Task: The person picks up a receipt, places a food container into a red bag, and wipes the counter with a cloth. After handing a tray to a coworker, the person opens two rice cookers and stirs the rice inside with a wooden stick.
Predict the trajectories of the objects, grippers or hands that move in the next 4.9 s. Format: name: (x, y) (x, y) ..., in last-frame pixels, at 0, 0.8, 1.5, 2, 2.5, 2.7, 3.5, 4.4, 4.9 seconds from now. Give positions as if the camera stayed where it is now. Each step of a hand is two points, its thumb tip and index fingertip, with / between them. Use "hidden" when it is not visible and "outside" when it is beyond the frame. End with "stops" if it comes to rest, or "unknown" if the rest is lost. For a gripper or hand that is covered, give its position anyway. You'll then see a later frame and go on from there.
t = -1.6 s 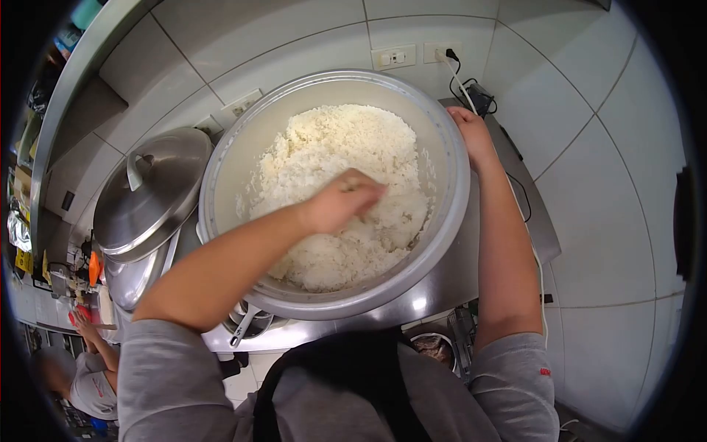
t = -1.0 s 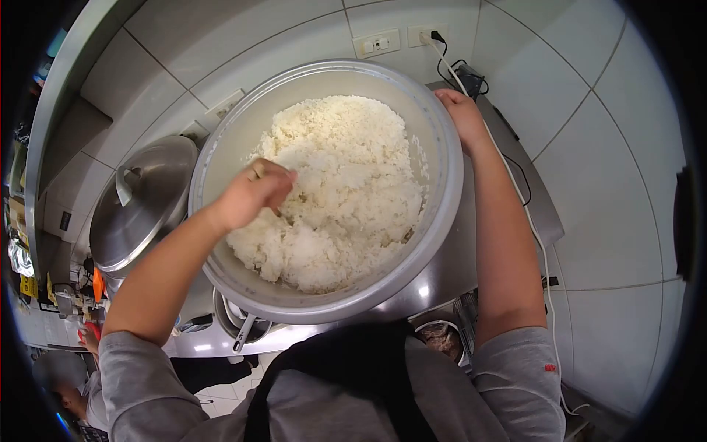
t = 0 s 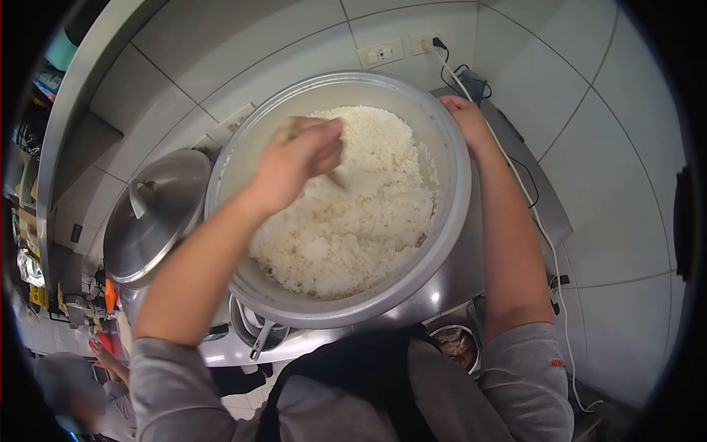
pair of long wooden chopsticks: (315, 160) (318, 170) (386, 112) (363, 88) (331, 157) (309, 190) (247, 128) (248, 161) (232, 140)
left hand: (339, 131)/(315, 167) (345, 138)/(320, 156) (379, 78)/(371, 105) (366, 54)/(358, 82) (333, 110)/(324, 139) (313, 145)/(321, 160) (222, 273)/(213, 249) (236, 269)/(231, 269) (201, 283)/(205, 280)
right hand: (442, 96)/(434, 101) (446, 97)/(437, 102) (446, 97)/(437, 102) (445, 97)/(436, 103) (444, 97)/(437, 101) (444, 84)/(442, 81) (226, 94)/(247, 110) (236, 121)/(246, 146) (217, 107)/(233, 131)

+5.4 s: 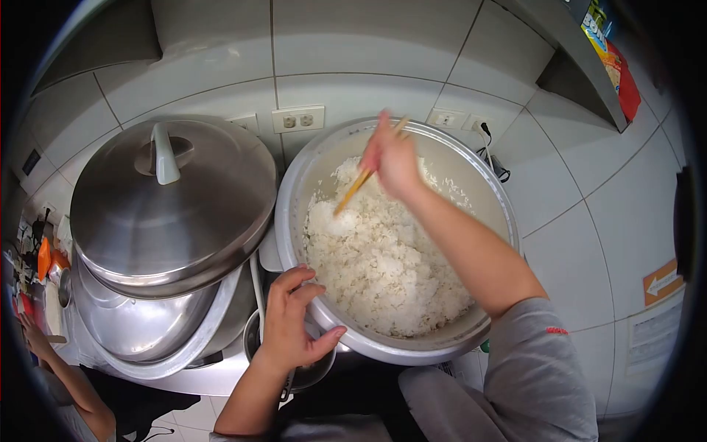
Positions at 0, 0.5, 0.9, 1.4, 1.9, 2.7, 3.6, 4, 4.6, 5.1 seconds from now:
pair of long wooden chopsticks: (368, 170) (378, 197) (393, 200) (388, 202) (414, 233) (456, 244) (377, 177) (374, 192) (363, 255) (396, 199)
left hand: (345, 326)/(318, 284) (330, 316)/(314, 280) (327, 319)/(313, 284) (326, 317)/(313, 286) (336, 319)/(328, 297) (312, 228)/(324, 210) (305, 231)/(320, 211) (322, 308)/(334, 303) (357, 330)/(352, 321) (374, 353)/(349, 312)
right hand: (386, 118)/(385, 157) (352, 155)/(372, 187) (361, 167)/(385, 196) (357, 154)/(384, 195) (406, 174)/(414, 208) (435, 200)/(452, 246) (366, 119)/(375, 153) (379, 130)/(376, 158) (330, 235)/(360, 265) (386, 146)/(396, 174)

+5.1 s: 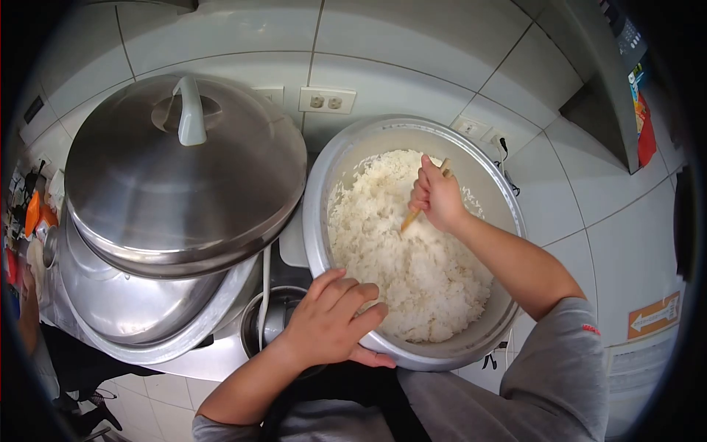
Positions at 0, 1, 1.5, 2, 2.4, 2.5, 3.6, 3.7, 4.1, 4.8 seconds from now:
pair of long wooden chopsticks: (424, 200) (407, 179) (400, 164) (391, 169) (395, 153) (366, 198) (450, 265) (427, 256) (439, 317) (510, 239)
left hand: (395, 354)/(377, 311) (388, 363)/(389, 299) (387, 361)/(385, 304) (389, 359)/(373, 293) (389, 359)/(376, 300) (385, 360)/(374, 304) (383, 358)/(359, 303) (384, 358)/(361, 303) (384, 358)/(364, 306) (422, 365)/(412, 325)
right hand: (423, 146)/(429, 175) (423, 136)/(417, 160) (422, 124)/(415, 147) (411, 124)/(408, 152) (399, 115)/(393, 138) (379, 150)/(376, 176) (407, 243)/(435, 274) (414, 226)/(426, 264) (416, 286)/(440, 305) (507, 189)/(515, 222)

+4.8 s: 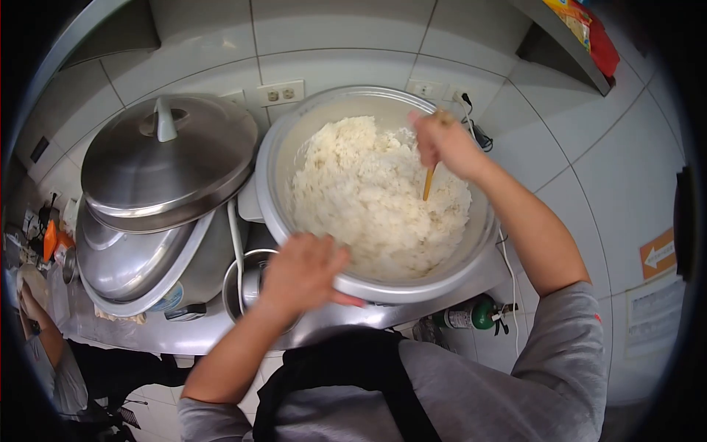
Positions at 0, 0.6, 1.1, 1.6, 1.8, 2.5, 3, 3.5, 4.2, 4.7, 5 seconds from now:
pair of long wooden chopsticks: (433, 158) (321, 158) (373, 164) (397, 128) (399, 167) (398, 176) (360, 87) (339, 162) (345, 100) (347, 168) (392, 183)
left hand: (363, 297)/(341, 252) (326, 233)/(317, 231) (270, 220)/(276, 230) (291, 229)/(283, 229) (291, 229)/(283, 229) (296, 241)/(291, 223) (301, 239)/(294, 214) (299, 236)/(278, 211) (308, 233)/(293, 205) (302, 235)/(288, 200) (303, 236)/(289, 200)
right hand: (411, 111)/(433, 141) (316, 119)/(325, 143) (364, 104)/(377, 130) (385, 98)/(392, 131) (375, 122)/(390, 151) (379, 120)/(391, 150) (361, 51)/(363, 74) (325, 120)/(342, 143) (356, 61)/(354, 82) (337, 117)/(350, 139) (386, 132)/(391, 157)

